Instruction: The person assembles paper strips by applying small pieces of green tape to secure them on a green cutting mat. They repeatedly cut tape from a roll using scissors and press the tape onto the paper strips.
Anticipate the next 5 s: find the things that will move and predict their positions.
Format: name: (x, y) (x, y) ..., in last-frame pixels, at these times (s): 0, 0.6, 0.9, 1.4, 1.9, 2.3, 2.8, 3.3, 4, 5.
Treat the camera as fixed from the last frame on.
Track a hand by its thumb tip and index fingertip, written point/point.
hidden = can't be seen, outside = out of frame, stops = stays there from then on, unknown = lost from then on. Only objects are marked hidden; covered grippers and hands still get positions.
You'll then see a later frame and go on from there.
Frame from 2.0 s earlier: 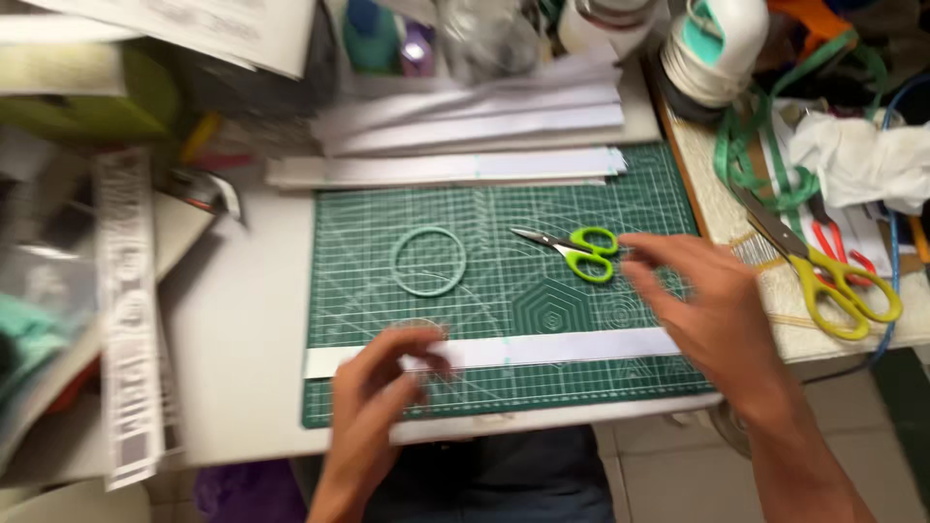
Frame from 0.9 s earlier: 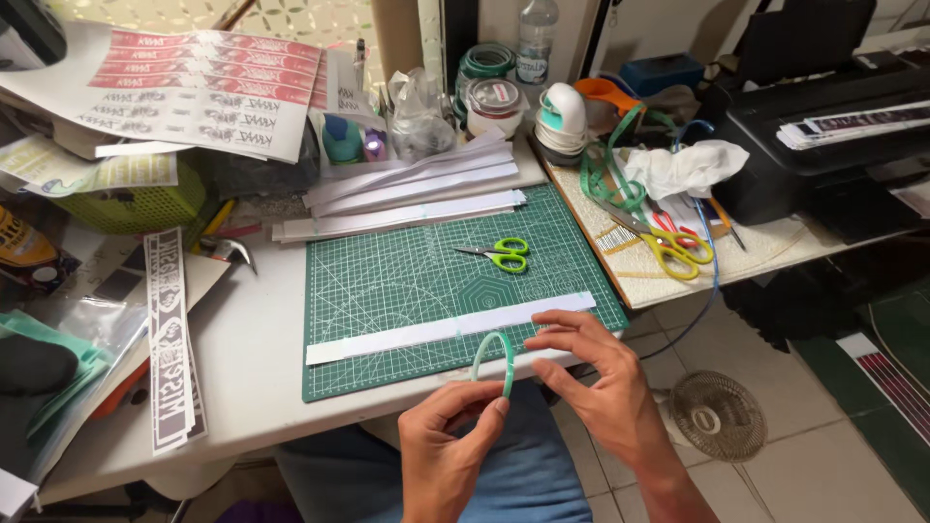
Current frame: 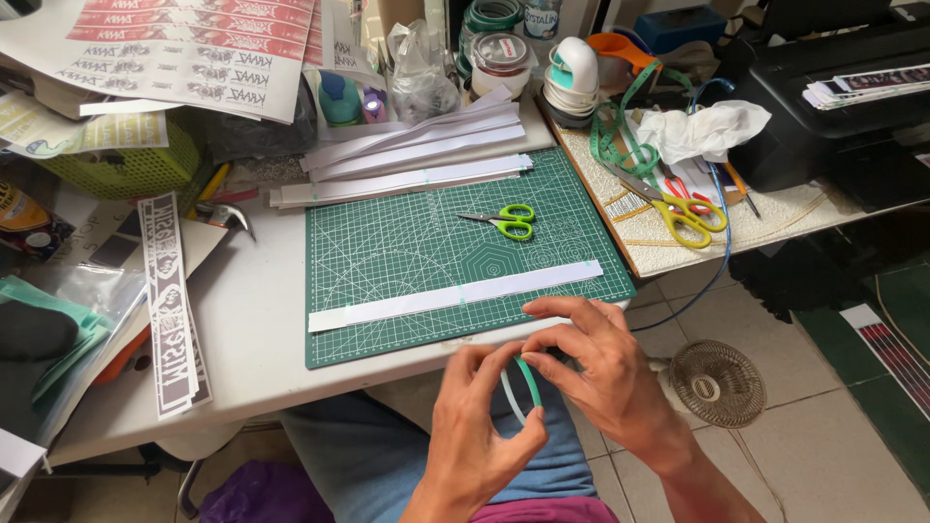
green tape roll: (520, 392) (518, 404) (512, 409) (512, 441) (459, 424) (435, 421) (446, 428) (455, 426) (458, 431) (429, 363)
small green-handled scissors: (504, 221) (504, 221) (504, 221) (504, 221) (502, 218) (529, 259) (545, 375) (539, 380) (538, 379) (505, 217)
small piece of green tape: hidden hidden hidden hidden hidden hidden hidden hidden (445, 368) (406, 298)
left hand: (537, 414)/(521, 343) (534, 435)/(518, 347) (529, 437)/(517, 345) (516, 465)/(521, 372) (453, 436)/(456, 346) (416, 439)/(420, 336) (432, 452)/(436, 343) (441, 454)/(447, 346) (442, 461)/(450, 351) (428, 372)/(394, 279)
right hand: (529, 363)/(533, 348) (530, 360)/(532, 345) (527, 357)/(531, 346) (526, 377)/(527, 356) (505, 221)/(496, 193) (517, 267)/(501, 252) (549, 415)/(515, 379) (541, 419)/(503, 384) (535, 416)/(498, 391) (494, 222)/(496, 214)

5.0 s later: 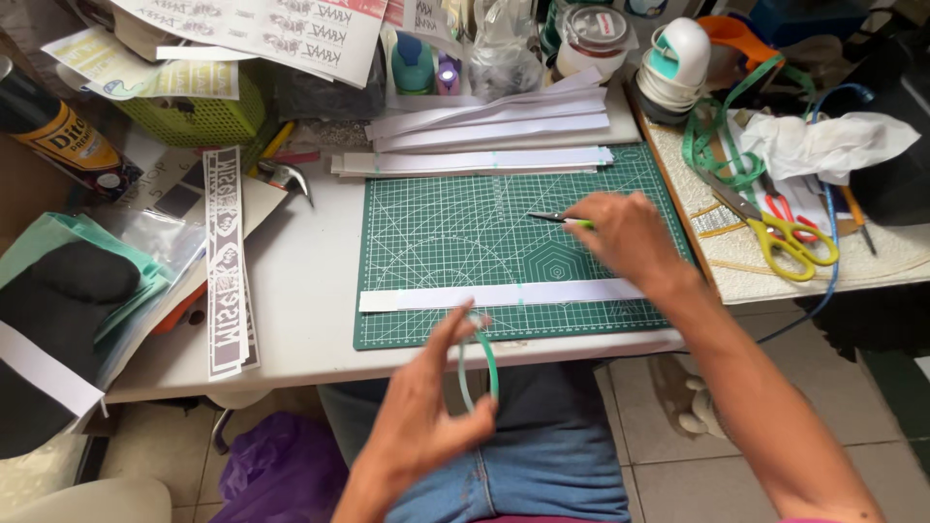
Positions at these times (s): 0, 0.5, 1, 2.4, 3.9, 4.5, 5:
green tape roll: (478, 375) (445, 286) (420, 216) stops
left hand: (488, 400)/(464, 293) (487, 259)/(482, 183) (562, 338)/(578, 263) (649, 281)/(663, 277) (657, 277)/(648, 279) (665, 278)/(657, 278) (662, 274)/(658, 264)
right hand: (569, 232)/(572, 222) (582, 295)/(579, 284) (600, 287)/(597, 282) (719, 307)/(722, 312) (719, 301)/(715, 306) (692, 280)/(691, 266) (674, 282)/(685, 258)

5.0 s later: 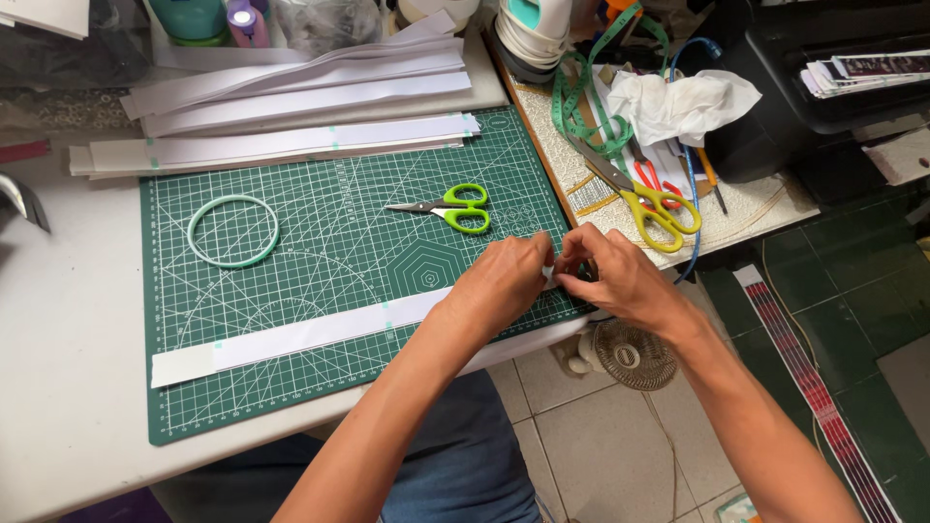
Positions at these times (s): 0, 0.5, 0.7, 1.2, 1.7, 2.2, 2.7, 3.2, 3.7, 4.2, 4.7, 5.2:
green tape roll: (232, 230) (232, 230) (232, 230) (232, 230) (232, 230) (232, 230) (232, 230) (232, 230) (232, 230) (232, 230) (242, 225) (334, 246)
left hand: (546, 273)/(540, 262) (542, 274)/(534, 256) (540, 275)/(532, 253) (545, 272)/(532, 252) (546, 273)/(533, 254) (546, 271)/(535, 252) (544, 268)/(535, 252) (542, 271)/(534, 257) (554, 316)/(556, 290) (350, 403)/(329, 383) (256, 269)/(245, 250) (336, 319)/(331, 298)
right hand: (559, 281)/(568, 253) (554, 290)/(557, 264) (553, 289)/(561, 267) (554, 289)/(561, 267) (555, 289)/(565, 267) (557, 288)/(557, 263) (559, 287)/(558, 261) (565, 284)/(567, 262) (579, 300)/(571, 278) (575, 288)/(572, 268) (602, 294)/(599, 266) (570, 368)/(566, 349)

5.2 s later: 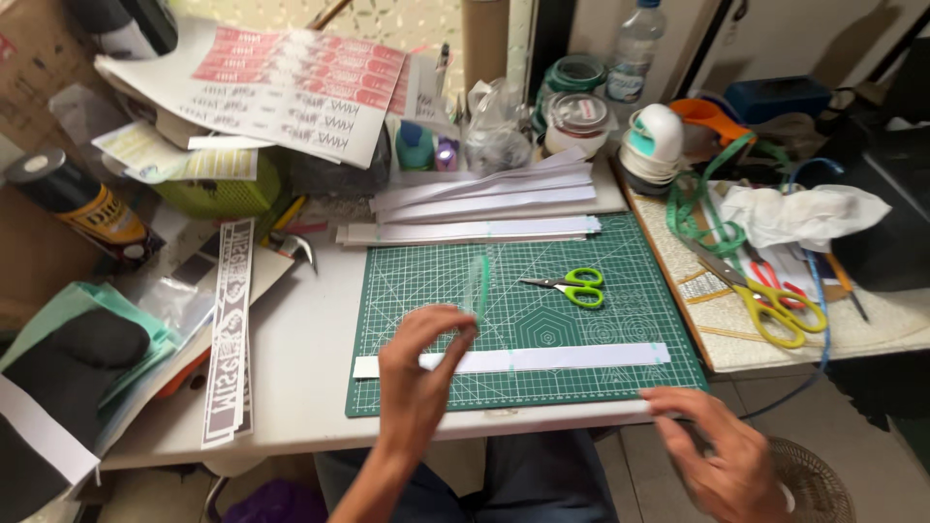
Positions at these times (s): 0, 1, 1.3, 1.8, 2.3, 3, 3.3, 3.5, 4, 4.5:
green tape roll: (477, 293) (503, 365) (548, 444) (557, 457) (562, 459) (540, 437) (544, 462) (555, 480) (549, 500) outside
left hand: (473, 336)/(472, 321) (468, 406)/(480, 406) (513, 487)/(522, 452) outside/(543, 372) outside/(560, 390) (571, 491)/(550, 392) (580, 518)/(554, 405) outside/(558, 411) outside/(561, 419) outside/(547, 461)
right hand: (660, 424)/(656, 404) (587, 402)/(563, 376) (566, 407)/(559, 388) (565, 415)/(560, 388) (577, 412)/(567, 382) (571, 442)/(568, 419) (570, 435)/(575, 421) (568, 432)/(573, 419) (565, 435)/(571, 422) (556, 460)/(549, 438)

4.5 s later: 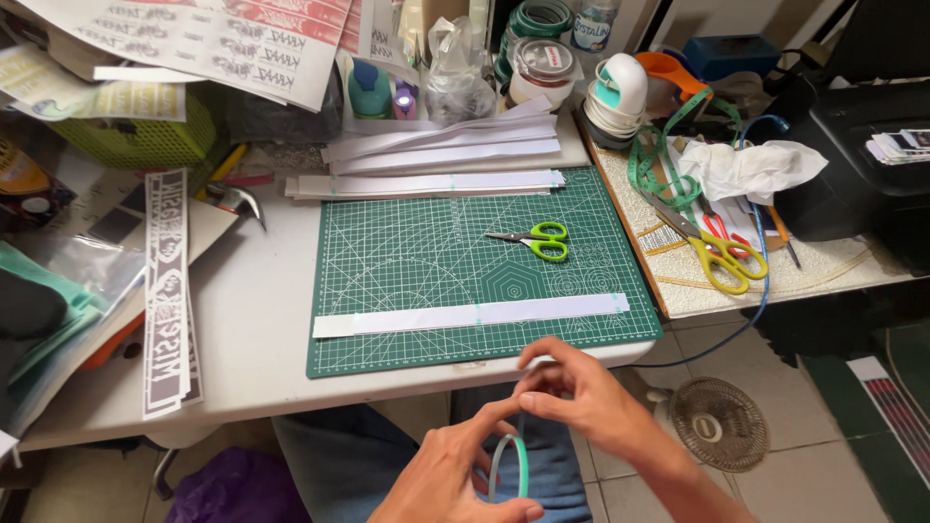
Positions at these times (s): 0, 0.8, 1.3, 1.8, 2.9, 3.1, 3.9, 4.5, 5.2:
green tape roll: (509, 472) (425, 455) (441, 472) (444, 472) (395, 268) (389, 243) (388, 253) stops
small green-handled scissors: (535, 241) (529, 327) (526, 423) (523, 422) (548, 244) (542, 240) (551, 239) stops
small piece of green tape: hidden hidden hidden (441, 407) hidden hidden (467, 273) (450, 302) (430, 365)
left hand: (532, 511)/(519, 397) (425, 514)/(417, 379) outside/(441, 385) outside/(446, 387) (411, 296)/(366, 213) (427, 259)/(388, 178) (486, 335)/(457, 263) (435, 314)/(428, 295) (417, 370)/(409, 369)
right hand: (528, 395)/(520, 376) (540, 346)/(510, 322) (555, 481)/(498, 416) (549, 482)/(496, 422) (551, 251)/(554, 242) (549, 248)/(556, 239) (484, 286)/(486, 264) (470, 303)/(497, 285) (440, 354)/(446, 326)

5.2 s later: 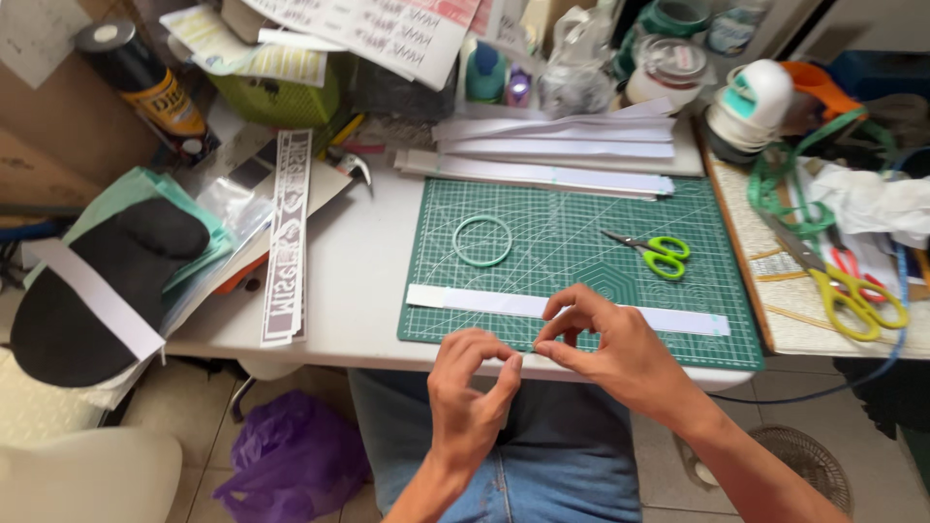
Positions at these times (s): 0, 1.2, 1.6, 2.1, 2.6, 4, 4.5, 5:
small piece of green tape: (527, 356) (437, 289) (437, 289) (436, 290) (435, 290) hidden hidden hidden
left hand: (513, 358)/(505, 355) (424, 329)/(437, 312) (422, 328)/(437, 311) (420, 329)/(437, 313) (415, 327)/(440, 311) (420, 284)/(417, 278) stops
right hand: (540, 347)/(549, 320) (437, 280)/(431, 252) (438, 280)/(432, 254) (438, 280)/(433, 258) (438, 279)/(434, 257) (432, 285)/(420, 249) stops

